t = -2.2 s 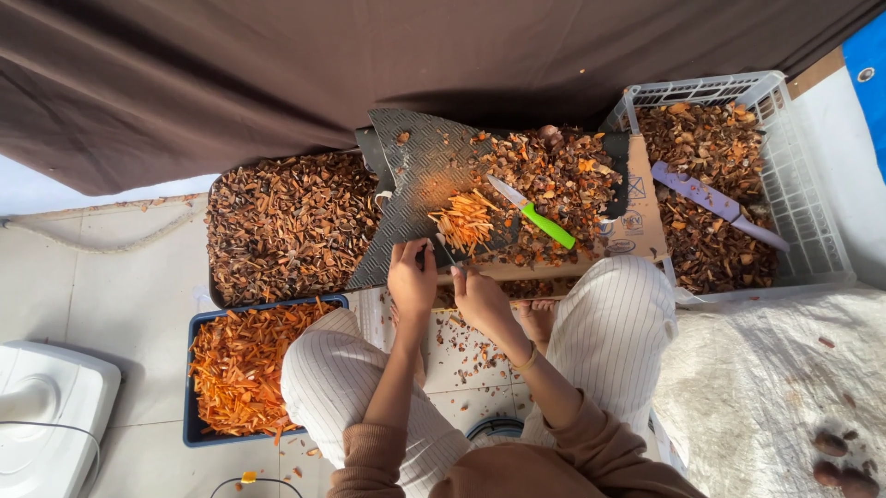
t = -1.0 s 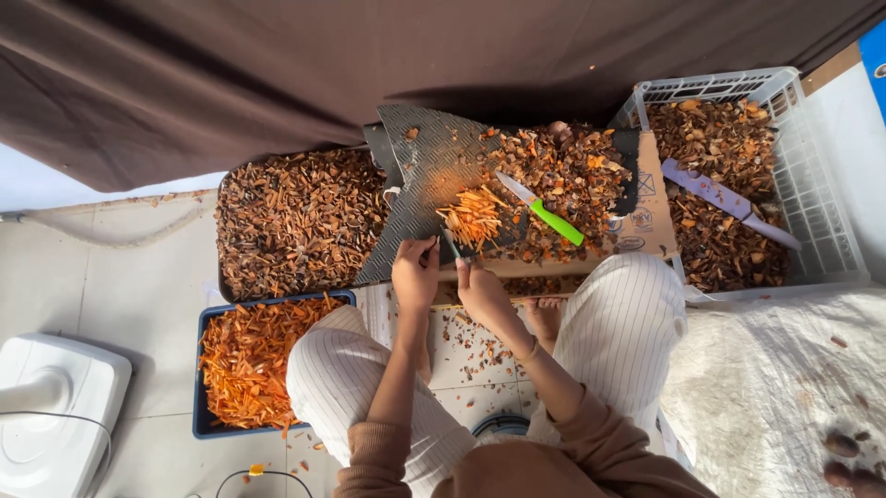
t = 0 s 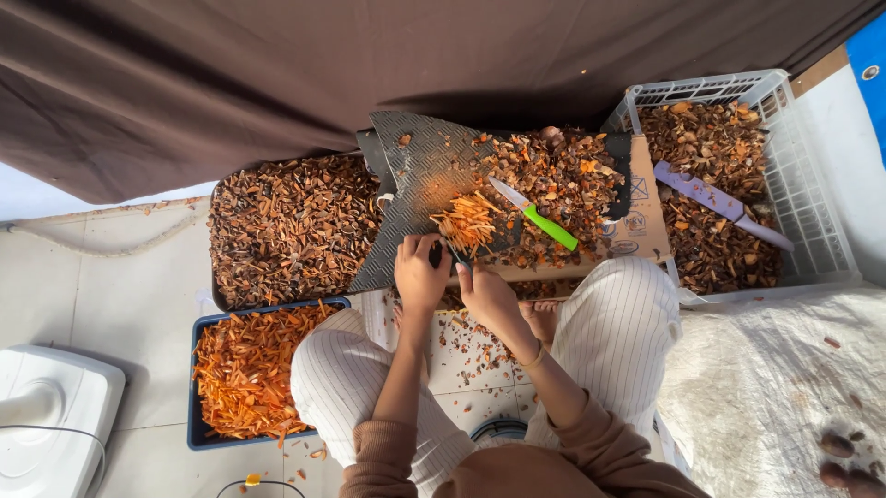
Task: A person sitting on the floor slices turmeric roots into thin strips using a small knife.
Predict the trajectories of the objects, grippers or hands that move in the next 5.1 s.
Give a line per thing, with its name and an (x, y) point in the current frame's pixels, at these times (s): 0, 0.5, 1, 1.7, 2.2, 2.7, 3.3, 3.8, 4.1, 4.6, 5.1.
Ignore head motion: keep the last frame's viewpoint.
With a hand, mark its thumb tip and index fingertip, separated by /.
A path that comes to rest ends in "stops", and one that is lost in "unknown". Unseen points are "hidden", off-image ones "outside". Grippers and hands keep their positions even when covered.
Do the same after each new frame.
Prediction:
light blue knife: (460, 261) (456, 265) (454, 263) (454, 264) (454, 264) (453, 256) (455, 260) (502, 234) (513, 187) (503, 180) (513, 192)
large handful of orange strips: (468, 220) (468, 220) (468, 220) (468, 220) (468, 220) (468, 220) (468, 220) (468, 220) (468, 220) (468, 220) (441, 214)
left hand: (444, 251)/(438, 240) (439, 251)/(433, 242) (439, 251)/(437, 246) (440, 252)/(435, 238) (440, 253)/(434, 239) (432, 251)/(425, 240) (445, 254)/(430, 242) (429, 257)/(431, 242) (435, 253)/(432, 239) (443, 246)/(434, 228) (406, 236)/(400, 217)
right hand: (457, 266)/(473, 282) (456, 270)/(471, 283) (447, 267)/(464, 278) (458, 266)/(469, 278) (454, 265)/(466, 284) (452, 260)/(462, 279) (452, 268)/(460, 279) (500, 243)/(512, 239) (521, 189)/(533, 172) (509, 177)/(503, 184) (419, 230)/(453, 173)

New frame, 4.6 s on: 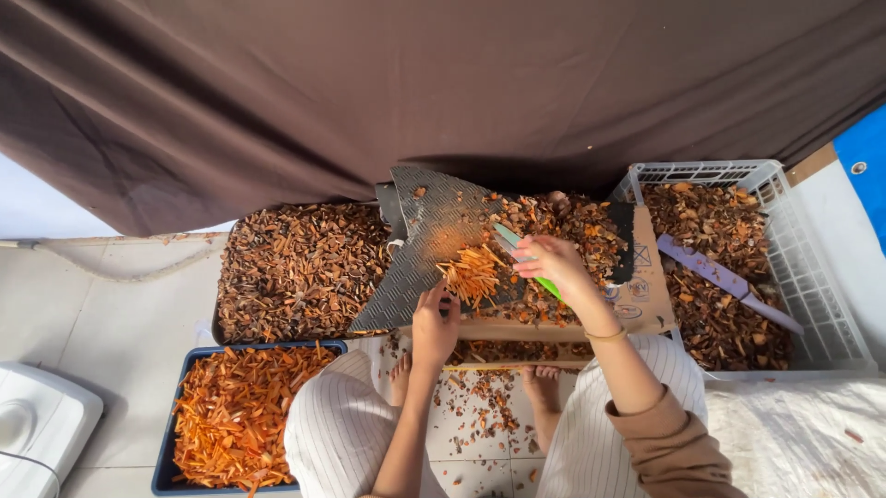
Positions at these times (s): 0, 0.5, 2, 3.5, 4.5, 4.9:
large handful of orange strips: (472, 273) (454, 268) hidden (221, 402) (202, 400) hidden
left hand: (453, 299)/(446, 280) (418, 286)/(414, 267) (414, 283)/(409, 268) (197, 391)/(214, 382) (137, 420)/(170, 393) (125, 409)/(162, 387)
right hand: (524, 238)/(517, 244) (431, 281)/(470, 229) (434, 265)/(443, 269) (177, 400)/(208, 401) (151, 369)/(196, 385) (155, 373)/(203, 372)

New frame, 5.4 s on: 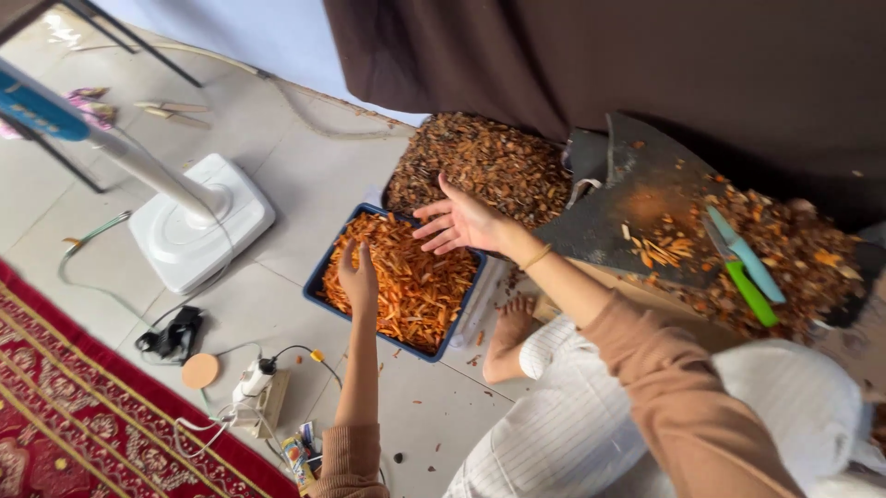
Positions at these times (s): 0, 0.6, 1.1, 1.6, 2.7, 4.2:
left hand: (362, 242)/(352, 237) (592, 266)/(601, 243) (676, 268)/(662, 248) (716, 274)/(716, 252) (691, 260)/(687, 259) (685, 260)/(691, 254)
right hand: (438, 172)/(416, 218) (869, 206)/(853, 234) (813, 221)/(806, 211) (851, 218)/(841, 212) (856, 220)/(839, 213) (858, 221)/(841, 214)

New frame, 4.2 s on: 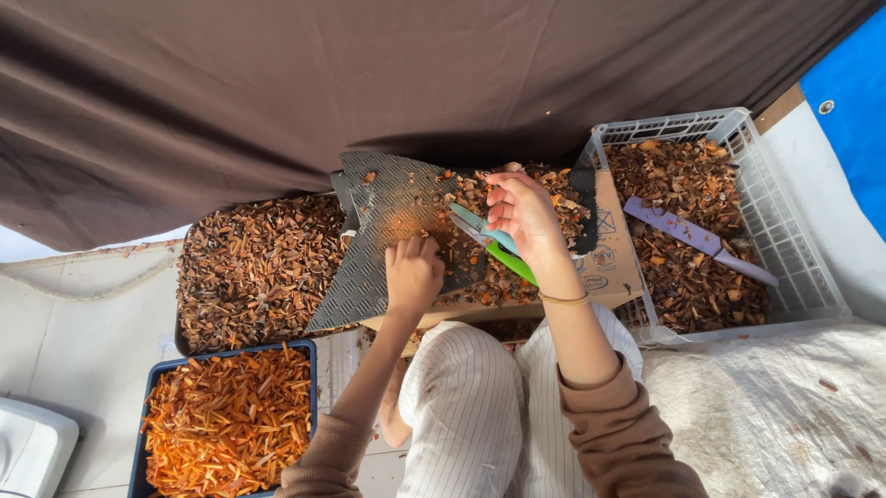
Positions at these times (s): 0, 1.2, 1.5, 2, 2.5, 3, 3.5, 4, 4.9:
left hand: (432, 260)/(433, 253) (531, 289)/(494, 233) (529, 276)/(490, 229) (519, 265)/(469, 227) (515, 253)/(480, 211) (494, 221)/(448, 193) (512, 241)/(476, 191) (428, 288)/(401, 233) (441, 253)/(427, 248)

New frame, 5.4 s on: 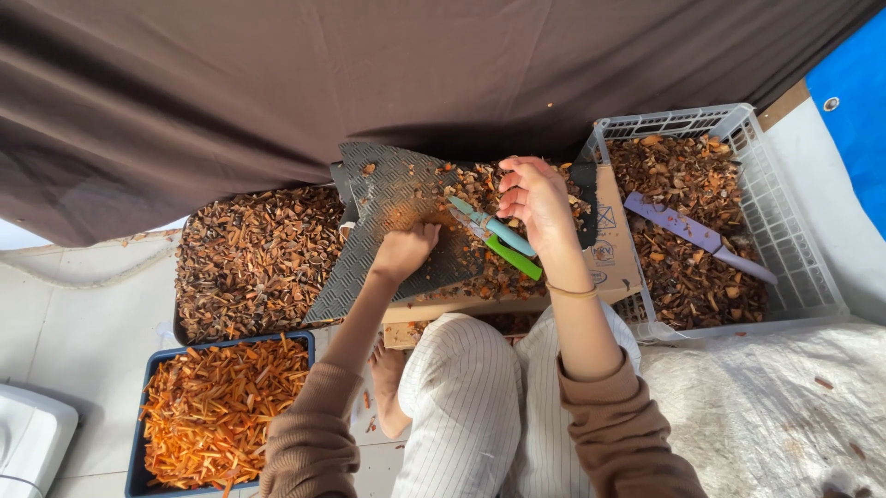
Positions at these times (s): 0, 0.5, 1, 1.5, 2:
left hand: (436, 231)/(424, 239) (305, 237)/(309, 254) (153, 395)/(160, 403) (179, 387)/(168, 396) (268, 324)/(259, 324)
right hand: (515, 161)/(505, 163) (524, 165)/(512, 165) (509, 173)/(499, 175) (507, 174)/(500, 188) (608, 204)/(603, 208)

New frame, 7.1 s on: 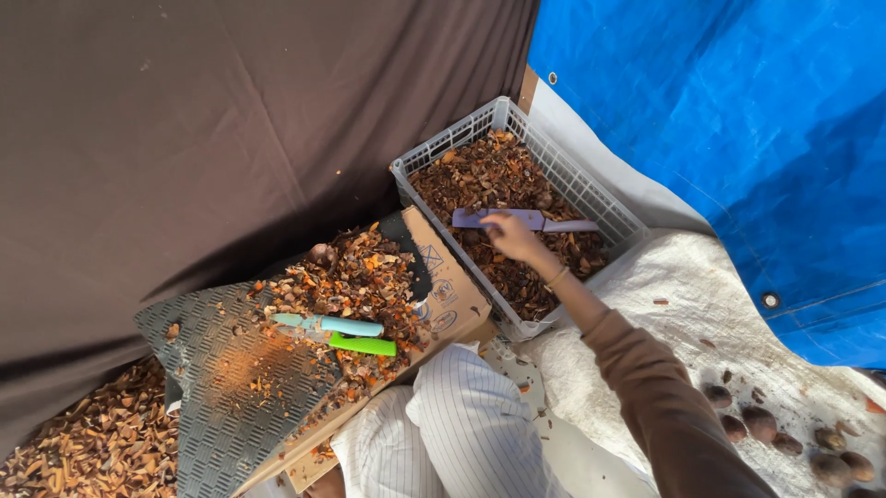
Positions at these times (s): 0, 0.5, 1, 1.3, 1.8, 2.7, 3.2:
round brown root: (493, 230) (475, 233) (401, 213) (237, 292) (110, 393) (143, 409) (166, 385)
right hand: (491, 230)/(480, 224) (479, 221)/(478, 223) (412, 200)/(395, 209) (237, 275)/(237, 273) (202, 290)/(204, 285) (237, 306)/(239, 305) (207, 292)/(192, 319)

